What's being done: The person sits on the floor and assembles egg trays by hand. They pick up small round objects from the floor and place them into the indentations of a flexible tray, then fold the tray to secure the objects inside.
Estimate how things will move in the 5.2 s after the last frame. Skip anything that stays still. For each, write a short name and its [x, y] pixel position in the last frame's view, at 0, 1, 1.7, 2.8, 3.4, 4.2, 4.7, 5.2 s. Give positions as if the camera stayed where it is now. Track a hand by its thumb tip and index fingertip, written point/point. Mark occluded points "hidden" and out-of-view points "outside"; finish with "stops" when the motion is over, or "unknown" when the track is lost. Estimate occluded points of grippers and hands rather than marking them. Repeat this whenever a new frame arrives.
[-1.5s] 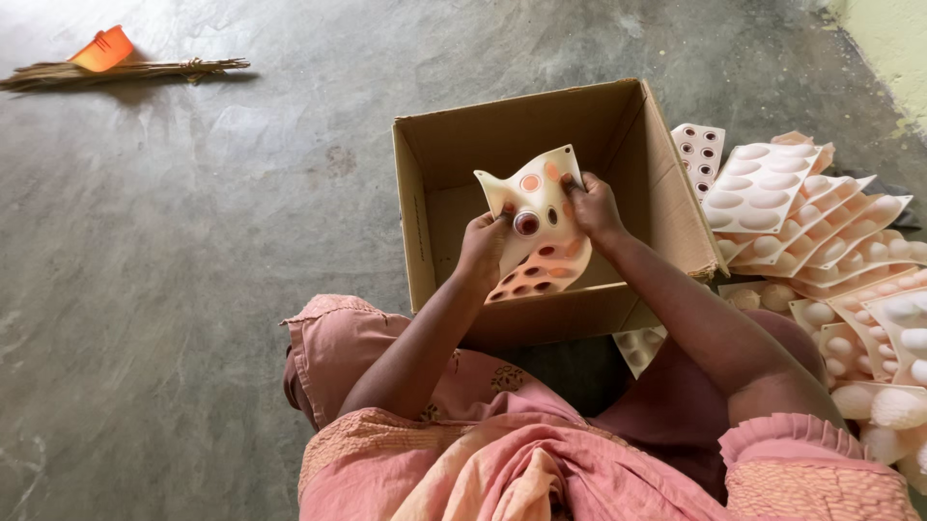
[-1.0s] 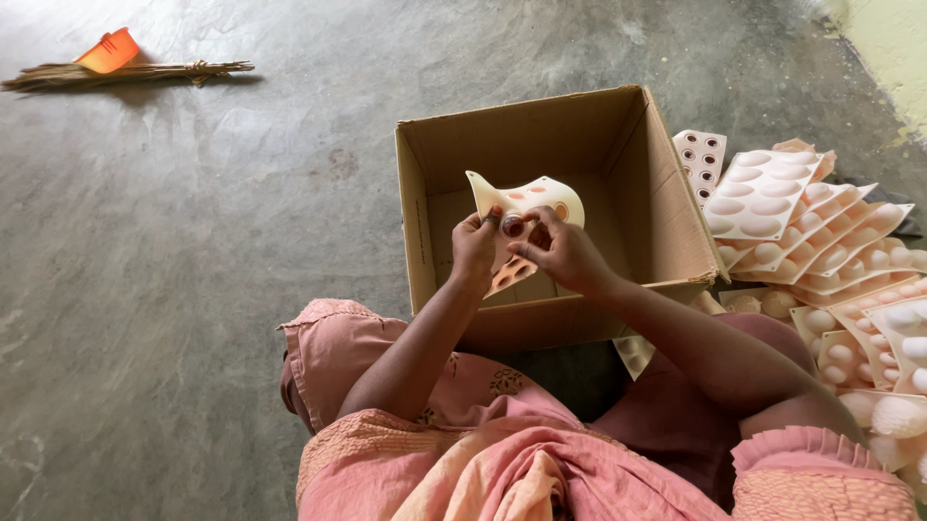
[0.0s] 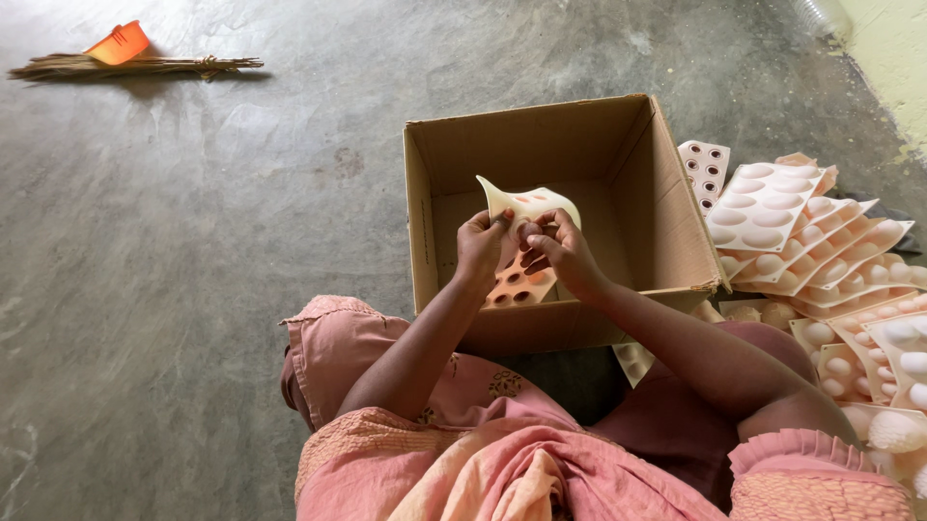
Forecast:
cream flexible silicone mold: [524, 232] [519, 246] [527, 245] [515, 249] [516, 248] [521, 234] [525, 233] [528, 246]
left hand: [508, 209]/[514, 219] [505, 215]/[512, 209] [528, 243]/[519, 226] [523, 235]/[520, 224] [524, 235]/[523, 224] [517, 227]/[514, 219] [505, 226]/[502, 231] [536, 263]/[517, 229]
right hand: [534, 235]/[534, 227] [540, 252]/[551, 200] [540, 243]/[548, 216] [553, 240]/[539, 244] [572, 217]/[533, 234] [569, 218]/[564, 216] [578, 218]/[566, 226] [557, 241]/[556, 243]

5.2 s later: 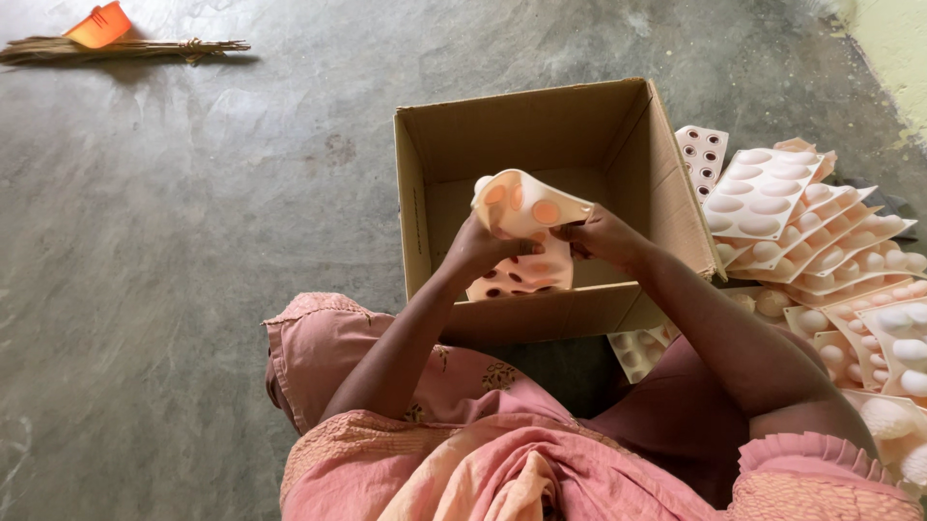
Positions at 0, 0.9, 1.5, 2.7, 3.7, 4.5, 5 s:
cream flexible silicone mold: [527, 234] [529, 243] [509, 231] [452, 204] [442, 212] [474, 197] [493, 232]
open cardboard box: [549, 211] [549, 211] [549, 211] [545, 196] [540, 176] stops
white ball: hidden [536, 232] hidden [559, 316] [556, 309] [533, 310] [533, 310]
left hand: [535, 252]/[516, 217] [518, 225]/[515, 213] [512, 212]/[511, 205] [456, 194]/[437, 181] [444, 208]/[426, 196] [471, 204]/[462, 193] [472, 207]/[478, 203]
right hand: [557, 229]/[555, 231] [548, 215]/[543, 225] [520, 255]/[538, 211] [555, 329]/[554, 323] [544, 317]/[544, 297] [552, 231]/[548, 219] [526, 257]/[519, 235]

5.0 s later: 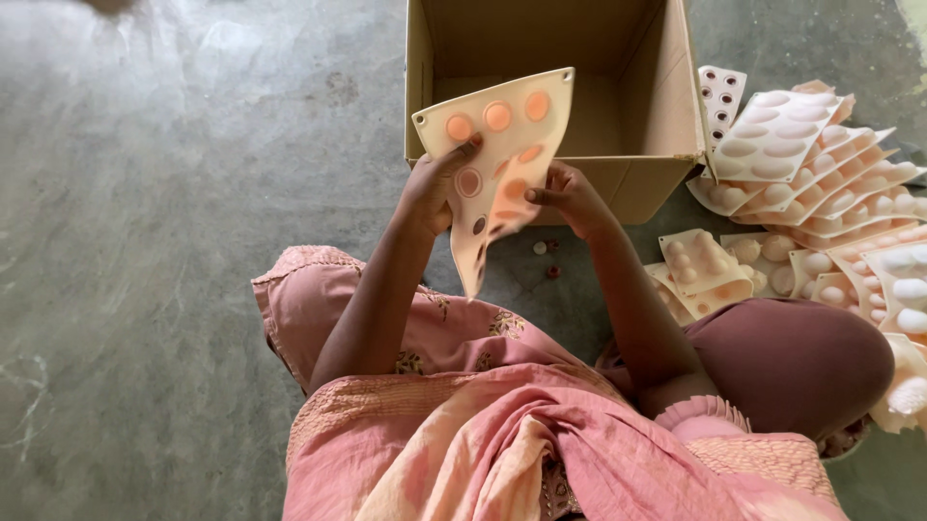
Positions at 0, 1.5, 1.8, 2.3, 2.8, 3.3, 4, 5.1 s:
cream flexible silicone mold: [495, 166] [495, 174] [492, 185] [482, 199] [471, 146] [475, 174] [499, 183] [523, 168]
dark red ball: [468, 182] [496, 175] [502, 180] [511, 175] [536, 231] [534, 245] [531, 271] [531, 271]
pinkish red ball: hidden hidden hidden hidden hidden [489, 167] [510, 171] [511, 194]
cream white ball: hidden hidden hidden hidden hidden [508, 164] [538, 172] hidden
left hand: [474, 139]/[480, 134] [479, 159]/[485, 163] [481, 162]/[488, 164] [477, 162]/[480, 165] [460, 157]/[452, 158] [459, 161]/[460, 162] [455, 157]/[458, 162] [505, 181]/[501, 178]
right hand: [530, 194]/[524, 170] [505, 190]/[513, 171] [489, 195]/[511, 167] [504, 184]/[502, 169] [537, 241]/[533, 231] [531, 273]/[529, 267] [581, 175]/[535, 168] [545, 182]/[541, 172]

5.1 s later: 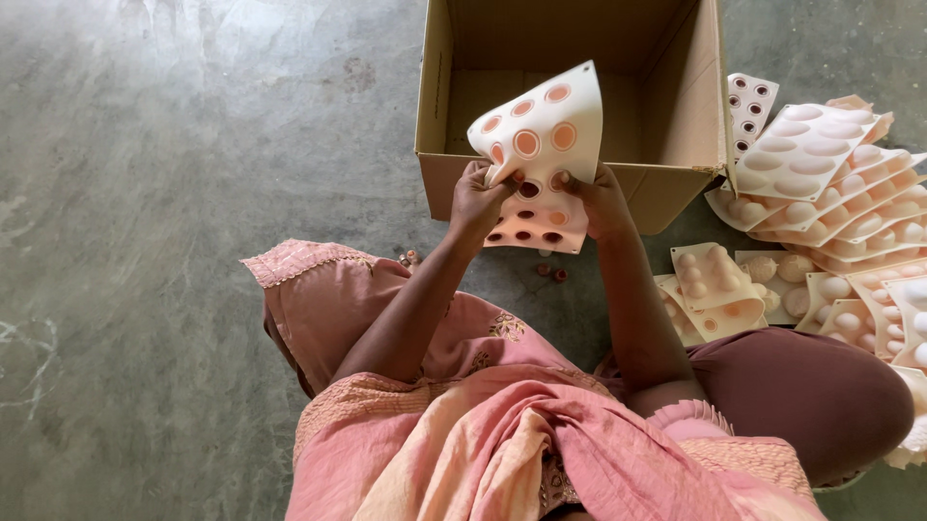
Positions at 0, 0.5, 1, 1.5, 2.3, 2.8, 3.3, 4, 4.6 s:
cream flexible silicone mold: [542, 162] [524, 176] [489, 170] [482, 158] [502, 183] [519, 194] [519, 188] [504, 173] [495, 165]
pinkish red ball: [529, 188] [557, 239] [494, 257] stops
left hand: [522, 174]/[519, 171] [526, 183]/[523, 182] [485, 166]/[479, 160] [472, 150]/[469, 143] [485, 155]/[485, 152] [530, 187]/[523, 179] [519, 177]/[514, 178] [508, 169]/[507, 176] [506, 166]/[498, 161]
right hand: [563, 177]/[559, 167] [547, 176]/[541, 171] [590, 166]/[591, 171] [528, 287]/[522, 265] [557, 168]/[553, 157] [552, 180]/[553, 166] [553, 179]/[548, 172] [510, 194]/[536, 178] [542, 182]/[533, 168]

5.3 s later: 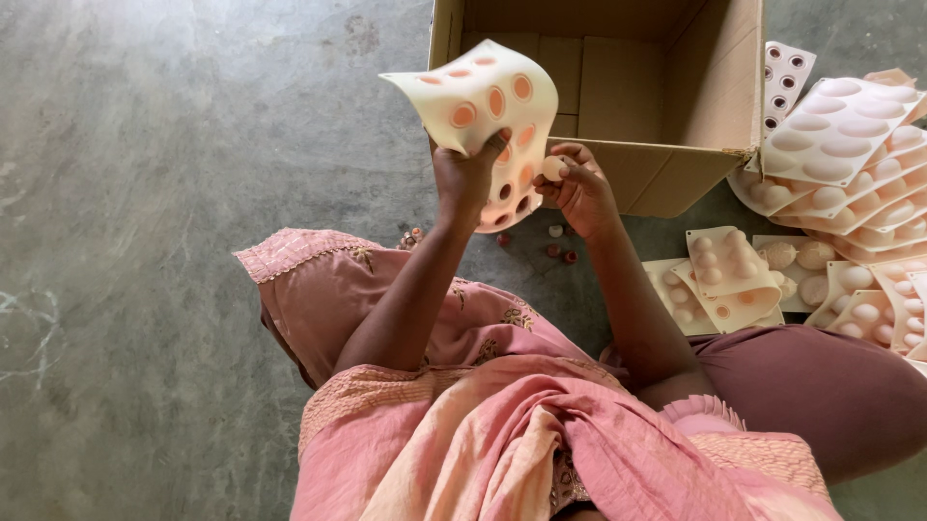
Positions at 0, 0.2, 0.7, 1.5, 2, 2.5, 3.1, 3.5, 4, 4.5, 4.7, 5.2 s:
cream flexible silicone mold: [500, 127] [491, 136] [490, 138] [521, 156] [575, 159] [527, 145] [510, 142] stops
cream white ball: [553, 168] [540, 191] [539, 215] [538, 265] stops
dark red ball: hidden hidden hidden [483, 205] [540, 175] [519, 158] [517, 170] [521, 171] [531, 164] [526, 221] [526, 230] [528, 245]
dark red ball: hidden hidden hidden [520, 191] [578, 156] [542, 145] hidden hidden hidden [512, 150] stops
left hand: [506, 133]/[496, 127] [487, 127]/[481, 126] [478, 123]/[471, 107] [503, 149]/[505, 147] [527, 154]/[537, 152] [500, 129]/[509, 131] [501, 140]/[510, 139] [504, 141]/[511, 142] [497, 134]/[502, 135] [486, 132]/[480, 128] [484, 132]/[478, 126] [479, 127]/[474, 122]
right hand: [563, 168]/[557, 151] [543, 194]/[536, 180] [531, 261]/[532, 249] [564, 163]/[555, 149] [644, 116]/[620, 104] [598, 123]/[632, 103] [508, 172]/[521, 147] [509, 168]/[517, 150] [541, 162]/[522, 148] [522, 232]/[510, 215] [523, 232]/[522, 224] [532, 231]/[535, 210]

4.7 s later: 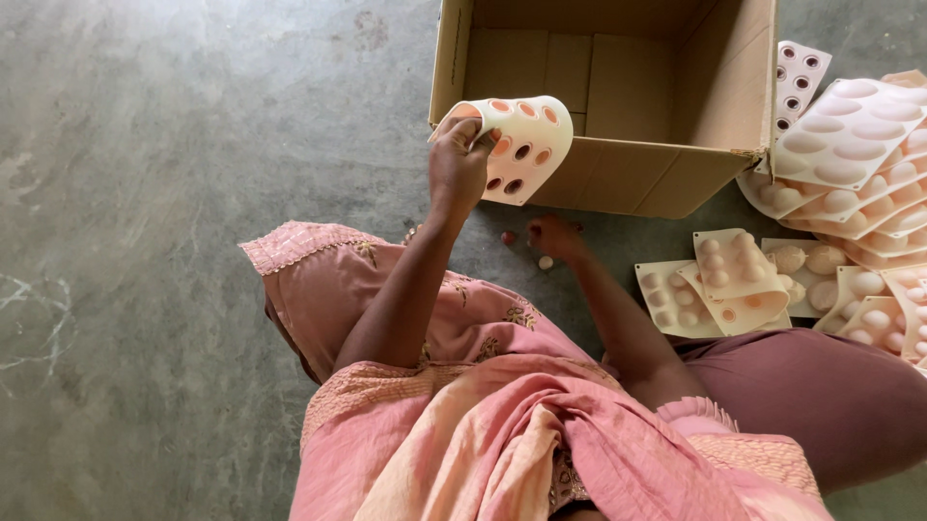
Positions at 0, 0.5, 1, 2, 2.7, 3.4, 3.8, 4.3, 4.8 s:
cream flexible silicone mold: [517, 145] [515, 143] [524, 161] [538, 158] [521, 144] [518, 147] [503, 140] [497, 145] [509, 153]
dark red ball: [521, 152] [519, 149] [533, 163] [536, 158] [537, 156] [540, 171] [553, 195] [552, 218] [550, 240]
left hand: [495, 131]/[489, 125] [491, 127]/[486, 122] [496, 132]/[502, 130] [522, 146]/[521, 141] [520, 146]/[519, 143] [525, 157]/[524, 151] [496, 139]/[489, 126] [488, 136]/[480, 123] [493, 144]/[486, 128]
right hand: [531, 233]/[530, 225] [540, 232]/[543, 212] [573, 171]/[554, 160] [571, 153]/[574, 133] [523, 178]/[552, 139] [535, 168]/[536, 151] [557, 204]/[547, 189] [538, 249]/[557, 236] [584, 149]/[559, 152]

